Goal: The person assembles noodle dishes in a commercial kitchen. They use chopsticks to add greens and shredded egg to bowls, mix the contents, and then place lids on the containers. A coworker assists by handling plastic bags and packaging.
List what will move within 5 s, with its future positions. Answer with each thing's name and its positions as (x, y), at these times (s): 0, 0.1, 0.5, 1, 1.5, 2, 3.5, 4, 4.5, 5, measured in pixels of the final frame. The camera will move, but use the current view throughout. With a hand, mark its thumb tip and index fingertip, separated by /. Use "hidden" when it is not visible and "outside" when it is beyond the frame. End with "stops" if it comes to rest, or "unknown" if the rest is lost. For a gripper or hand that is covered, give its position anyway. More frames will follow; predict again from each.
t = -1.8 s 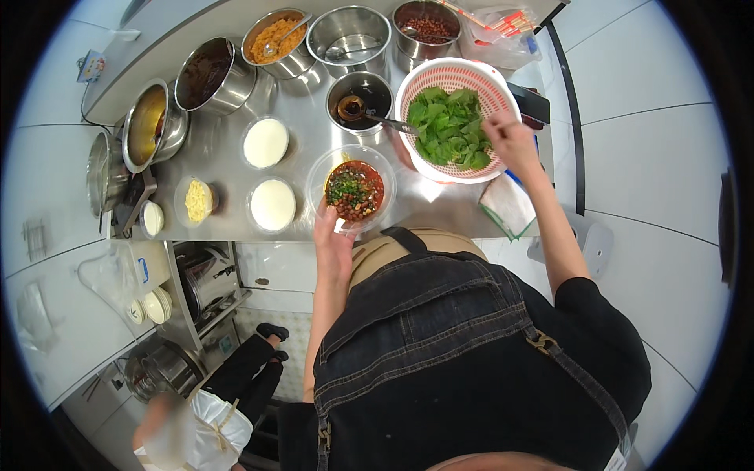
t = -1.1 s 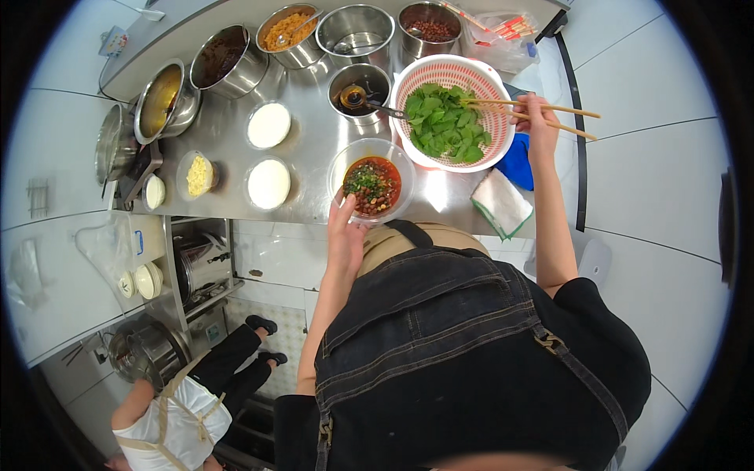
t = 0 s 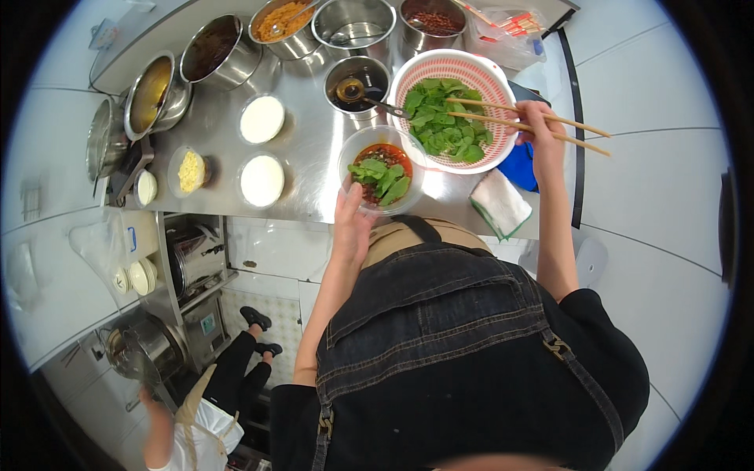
pair of long wooden chopsticks: (530, 121) (527, 122) (546, 125) (533, 126) (458, 146) (458, 146) (458, 146) hidden hidden hidden
clear plastic bowl of red chili sauce: (381, 171) (381, 169) (382, 170) (382, 171) (336, 200) (326, 233) (224, 327) (167, 323) (155, 311) (141, 307)
white cloth with green trim: (501, 204) (501, 204) (501, 204) (501, 204) (501, 204) (485, 191) (404, 190) (409, 192) (415, 194) (420, 196)
left hand: (355, 186)/(355, 172) (359, 184)/(357, 169) (358, 185)/(357, 171) (359, 187)/(359, 172) (303, 209)/(326, 189) (306, 233)/(321, 217) (240, 329)/(245, 318) (189, 319)/(189, 315) (170, 308)/(171, 305) (204, 290)/(208, 287)
right hand: (529, 104)/(516, 108) (514, 106)/(506, 109) (556, 111)/(541, 113) (537, 109)/(523, 113) (509, 132)/(505, 124) (491, 201)/(490, 181) (420, 191)/(406, 175) (268, 222)/(261, 207) (249, 242)/(257, 233) (274, 280)/(283, 282)

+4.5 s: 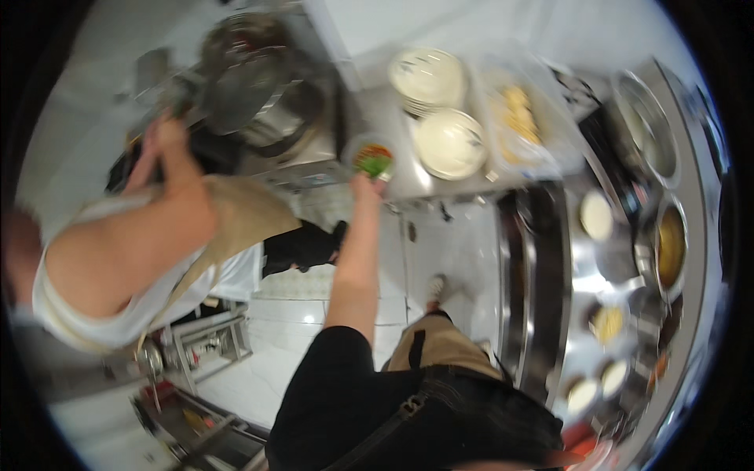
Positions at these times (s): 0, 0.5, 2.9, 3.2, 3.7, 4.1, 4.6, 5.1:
clear plastic bowl of red chili sauce: (371, 159) (376, 133) stops
clear plastic bowl of noodles: (606, 323) (606, 323) (600, 341) stops
left hand: (366, 170)/(367, 166) (422, 248)/(424, 250) (593, 325)/(596, 314) stops
right hand: (527, 367)/(528, 360) (499, 403)/(488, 398) (613, 378)/(608, 374) (608, 364)/(609, 361) (617, 371)/(613, 368) (608, 366)/(604, 364) stops

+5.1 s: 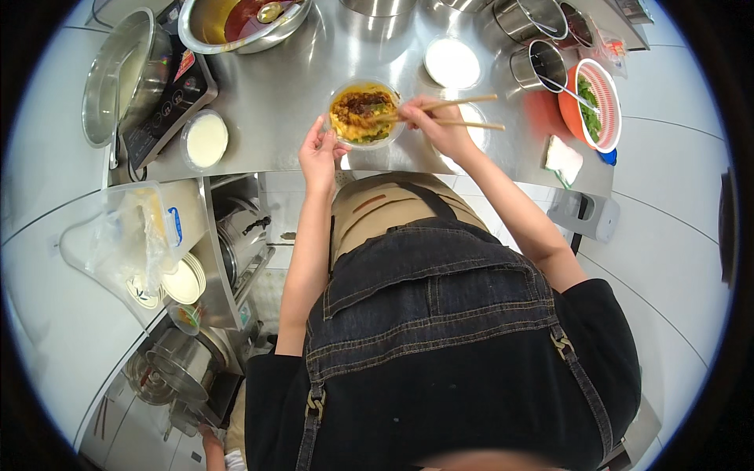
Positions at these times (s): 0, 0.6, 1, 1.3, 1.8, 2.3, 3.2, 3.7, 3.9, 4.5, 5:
pair of long wooden chopsticks: (438, 115) (445, 98) (444, 108) (452, 111) (442, 107) (441, 92) (380, 63) (409, 105) (451, 107) (408, 118) (428, 110)
right hand: (404, 111)/(401, 114) (421, 85)/(414, 94) (422, 94)/(413, 103) (413, 100)/(410, 103) (405, 101)/(399, 107) (416, 81)/(410, 90) (372, 61)/(373, 60) (382, 105)/(383, 104) (413, 94)/(412, 93) (387, 112)/(385, 110) (400, 99)/(394, 99)

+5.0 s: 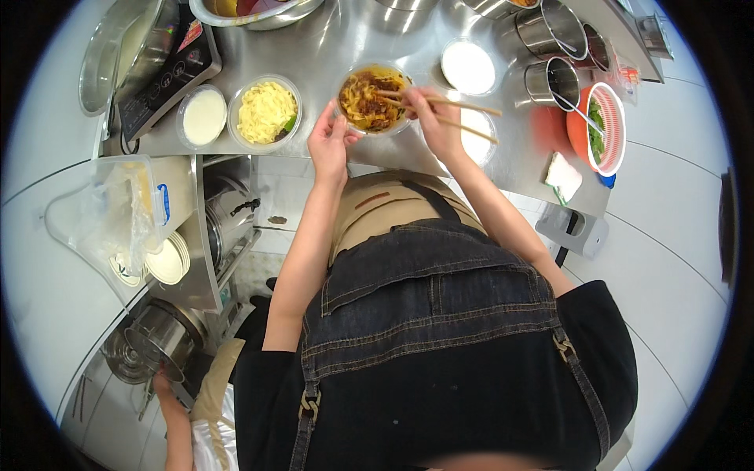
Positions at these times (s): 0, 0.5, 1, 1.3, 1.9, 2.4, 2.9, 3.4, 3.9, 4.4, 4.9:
pair of long wooden chopsticks: (439, 112) (453, 120) (411, 52) (447, 108) (439, 108) (410, 60) (445, 86) (421, 94) (420, 140) (430, 79) (437, 69)
left hand: (342, 117)/(335, 101) (342, 118)/(335, 102) (340, 116)/(337, 98) (345, 120)/(335, 104) (345, 121)/(335, 106) (343, 118)/(340, 100) (356, 125)/(338, 108) (350, 124)/(332, 106) (359, 125)/(334, 108) (354, 126)/(332, 105) (347, 121)/(324, 104)
right hand: (412, 97)/(405, 96) (407, 111)/(407, 109) (382, 61)/(384, 57) (414, 96)/(415, 93) (401, 100)/(398, 96) (387, 65)/(388, 64) (424, 75)/(418, 77) (390, 91)/(387, 87) (394, 126)/(389, 119) (406, 72)/(401, 80) (410, 64)/(409, 63)

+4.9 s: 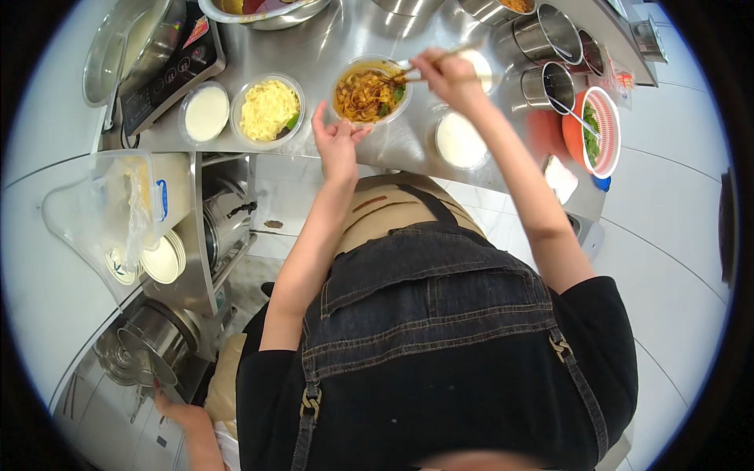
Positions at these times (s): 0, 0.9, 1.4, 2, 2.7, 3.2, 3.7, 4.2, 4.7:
pair of long wooden chopsticks: (436, 72) (453, 83) (444, 79) (449, 72) (441, 103) (443, 116) (446, 59) (436, 91) (445, 105)
clear plastic bowl of noodles: (370, 92) (367, 88) (368, 90) (371, 92) (376, 82) (380, 82) (379, 81) (381, 78) (388, 79)
left hand: (348, 122)/(325, 105) (352, 121)/(328, 103) (346, 120)/(328, 99) (349, 117)/(330, 96) (364, 112)/(346, 93) (360, 113)/(347, 92) (355, 107)/(347, 100) (367, 104)/(362, 106) (372, 115)/(373, 114)
right hand: (410, 67)/(409, 65) (426, 67)/(415, 73) (414, 69)/(410, 77) (425, 59)/(422, 63) (430, 85)/(422, 90) (426, 84)/(422, 89) (415, 43)/(417, 45) (416, 77)/(422, 85) (428, 84)/(424, 94)

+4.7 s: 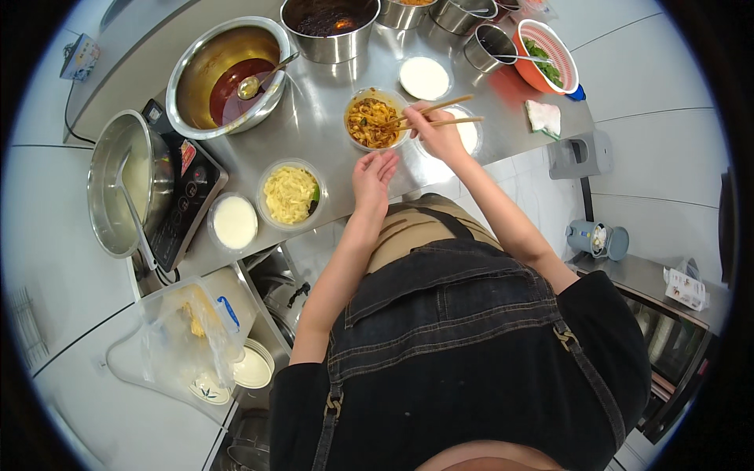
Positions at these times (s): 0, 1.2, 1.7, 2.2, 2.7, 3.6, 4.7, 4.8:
pair of long wooden chopsticks: (431, 117) (443, 84) (452, 83) (406, 49) (436, 79) (380, 128) (390, 142) (386, 142)
clear plastic bowl of noodles: (291, 194) (291, 194) (291, 194) (291, 194) (291, 194) (323, 173) stops
left hand: (377, 156)/(377, 155) (369, 154)/(360, 155) (369, 151)/(360, 152) (361, 151)/(352, 152) (373, 145)/(364, 146) (312, 203)/(298, 194) stops
right hand: (410, 107)/(410, 117) (436, 72)/(425, 85) (445, 68)/(433, 79) (390, 45)/(389, 54) (411, 76)/(413, 83) (361, 121)/(355, 131) (362, 141)/(360, 146) (358, 139)/(358, 145)

